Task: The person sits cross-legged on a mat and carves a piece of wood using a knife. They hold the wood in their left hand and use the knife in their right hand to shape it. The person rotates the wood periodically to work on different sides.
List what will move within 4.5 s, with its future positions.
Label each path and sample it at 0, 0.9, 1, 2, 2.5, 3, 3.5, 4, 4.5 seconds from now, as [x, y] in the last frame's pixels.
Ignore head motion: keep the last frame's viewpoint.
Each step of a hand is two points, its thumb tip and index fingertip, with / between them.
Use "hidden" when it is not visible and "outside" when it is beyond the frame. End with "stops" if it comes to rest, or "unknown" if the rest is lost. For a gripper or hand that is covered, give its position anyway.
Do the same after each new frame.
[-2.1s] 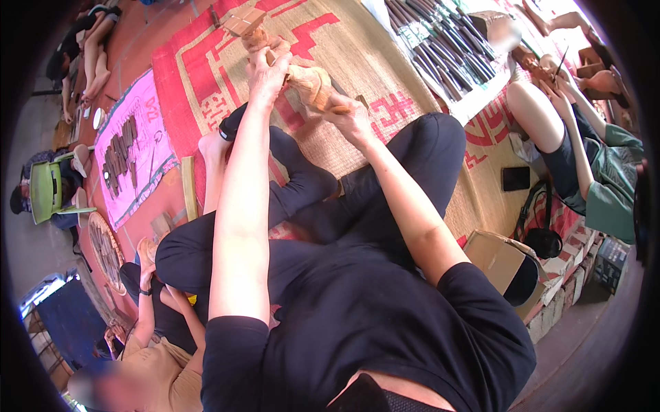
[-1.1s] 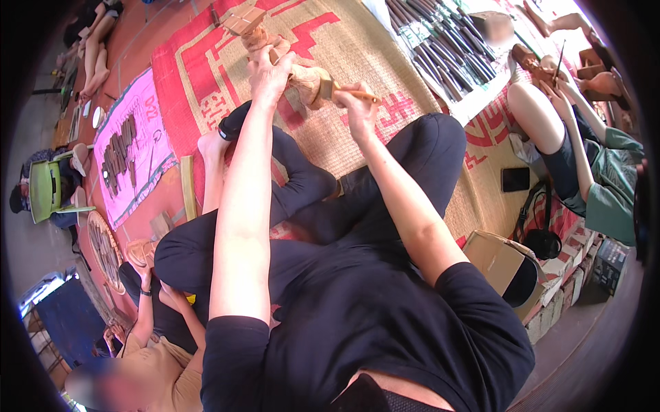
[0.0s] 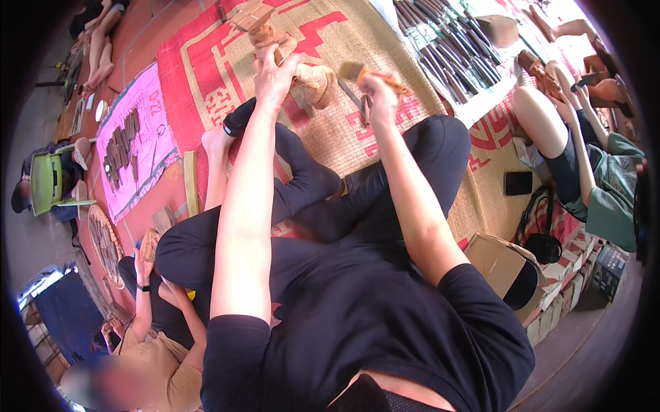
carved wooden figurine: [310, 79] [312, 81] [312, 81] [315, 83] [309, 88] [308, 88] [308, 102] stops
wooden-handled paintbrush: [371, 77] [349, 99] [349, 103] [362, 88] [358, 98] [359, 106] [356, 109] [351, 107] [359, 90]
left hand: [299, 56]/[272, 45] [302, 58]/[276, 45] [301, 57]/[276, 44] [311, 69]/[296, 44] [300, 74]/[288, 48] [296, 81]/[267, 61] [303, 114]/[308, 71] [321, 96]/[305, 71] [315, 89]/[306, 69]
right hand: [367, 76]/[372, 76] [340, 96]/[345, 94] [339, 101]/[344, 98] [350, 87]/[355, 89] [348, 96]/[354, 97] [353, 106]/[358, 106] [350, 106]/[354, 108] [342, 104]/[348, 104] [354, 89]/[358, 88]

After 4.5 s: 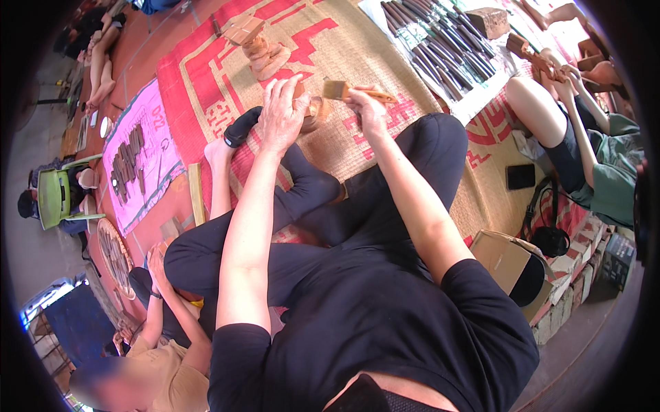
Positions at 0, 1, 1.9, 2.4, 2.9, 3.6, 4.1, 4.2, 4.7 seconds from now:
wooden-handled paintbrush: [356, 94] [342, 115] [354, 103] [352, 100] [345, 120] [344, 122] stops
left hand: [311, 96]/[301, 76] [311, 97]/[302, 79] [311, 98]/[301, 80] [306, 97]/[300, 78] [297, 98]/[301, 77] unknown
right hand: [350, 93]/[355, 92] [337, 114]/[341, 114] [347, 103]/[352, 102] [347, 101]/[351, 101] [339, 119]/[344, 118] [337, 119]/[341, 119] [328, 123]/[331, 121] stops

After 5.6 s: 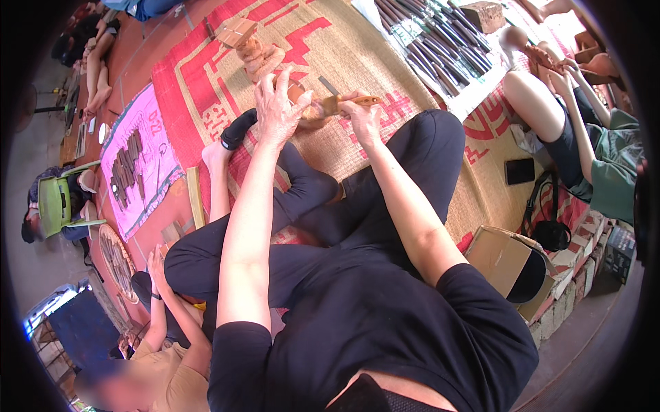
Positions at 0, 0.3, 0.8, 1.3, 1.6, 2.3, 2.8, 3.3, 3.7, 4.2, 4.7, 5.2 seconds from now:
carved wooden figurine: [308, 109] [307, 108] [304, 113] [294, 111] [295, 113] [294, 118] [295, 119] [296, 118] [298, 119] [301, 116] [306, 116] [309, 114]
wooden-handled paintbrush: [348, 103] [349, 102] [337, 97] [332, 101] [327, 101] [324, 94] [322, 82] [309, 73] [320, 76] [317, 92] [328, 98] [346, 106]
left hand: [312, 95]/[290, 68] [307, 101]/[296, 73] [305, 100]/[293, 78] [283, 106]/[265, 79] [287, 107]/[270, 79] [285, 119]/[274, 88] [285, 121]/[275, 92] [288, 123]/[278, 91] [289, 122]/[281, 91] [292, 116]/[282, 86] [298, 107]/[290, 77] [303, 104]/[296, 75]
right hand: [341, 101]/[343, 99] [340, 100]/[341, 97] [330, 97]/[332, 95] [324, 103]/[325, 99] [322, 100]/[324, 96] [315, 92]/[318, 90] [312, 85]/[314, 83] [300, 77]/[304, 76] [312, 80]/[315, 80] [309, 99]/[311, 97] [318, 102]/[320, 100] [338, 106]/[339, 104]

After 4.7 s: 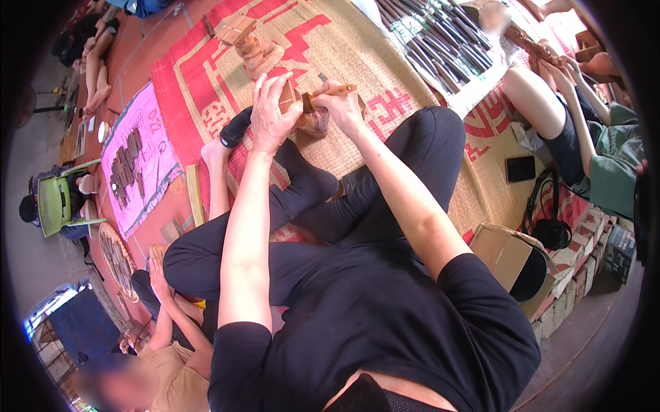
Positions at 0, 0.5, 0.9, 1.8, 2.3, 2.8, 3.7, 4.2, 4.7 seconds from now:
wooden-handled paintbrush: [328, 96] [346, 103] [340, 92] [339, 105] [320, 85] [320, 78] [338, 87] [335, 83] [340, 83]
right hand: [317, 99]/[319, 98] [338, 103]/[339, 101] [332, 90]/[334, 89] [328, 110]/[329, 108] [312, 89]/[314, 85] [314, 87]/[315, 86] [331, 91]/[334, 92] [330, 86]/[332, 83] [331, 85]/[334, 87]

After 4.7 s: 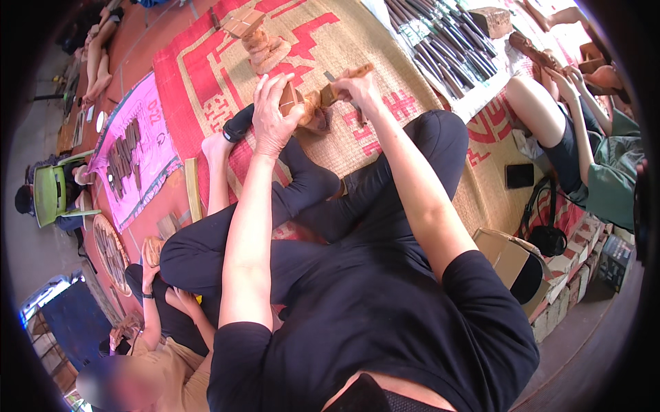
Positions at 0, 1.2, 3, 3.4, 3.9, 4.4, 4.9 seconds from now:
wooden-handled paintbrush: [345, 82] [344, 102] [360, 105] [350, 109] [363, 97] [346, 82] [370, 82]
left hand: [299, 106]/[290, 77] [297, 108]/[288, 79] [305, 93]/[292, 68] [307, 90]/[293, 65] [308, 91]/[294, 67] [305, 89]/[292, 65] [308, 86]/[294, 62]
right hand: [336, 83]/[338, 85] [340, 106]/[342, 104] [345, 110]/[346, 106] [343, 108]/[344, 106] [350, 100]/[351, 96] [331, 87]/[334, 85] [354, 92]/[357, 93]

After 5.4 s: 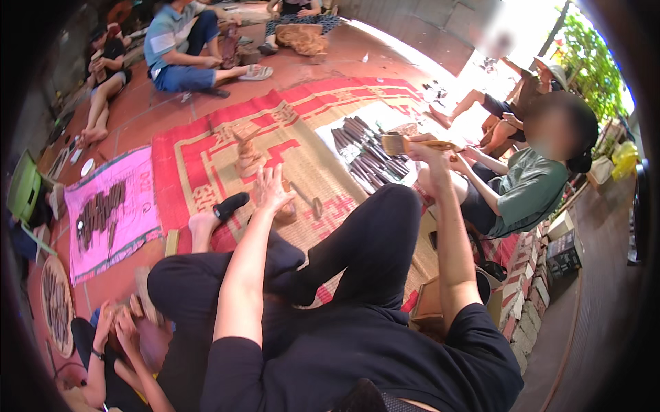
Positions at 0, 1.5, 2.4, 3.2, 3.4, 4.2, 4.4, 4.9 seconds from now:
carved wooden figurine: [285, 204] [280, 191] [271, 188] [276, 187] [273, 187] [273, 182] stops
wooden-handled paintbrush: [415, 145] [320, 100] [304, 199] [309, 203] [306, 204] [315, 194] [310, 206] [316, 197]
left hand: [291, 193]/[278, 165] [285, 186]/[280, 154] [262, 193]/[267, 164] [270, 187]/[272, 159] [268, 184]/[268, 157] [268, 173]/[264, 150] stops
right hand: [409, 145]/[409, 142] [313, 115]/[317, 110] [300, 195]/[302, 195] [301, 204]/[303, 204] [299, 206]/[301, 207] [310, 193]/[311, 195] [305, 201]/[308, 203] [311, 194]/[313, 197]

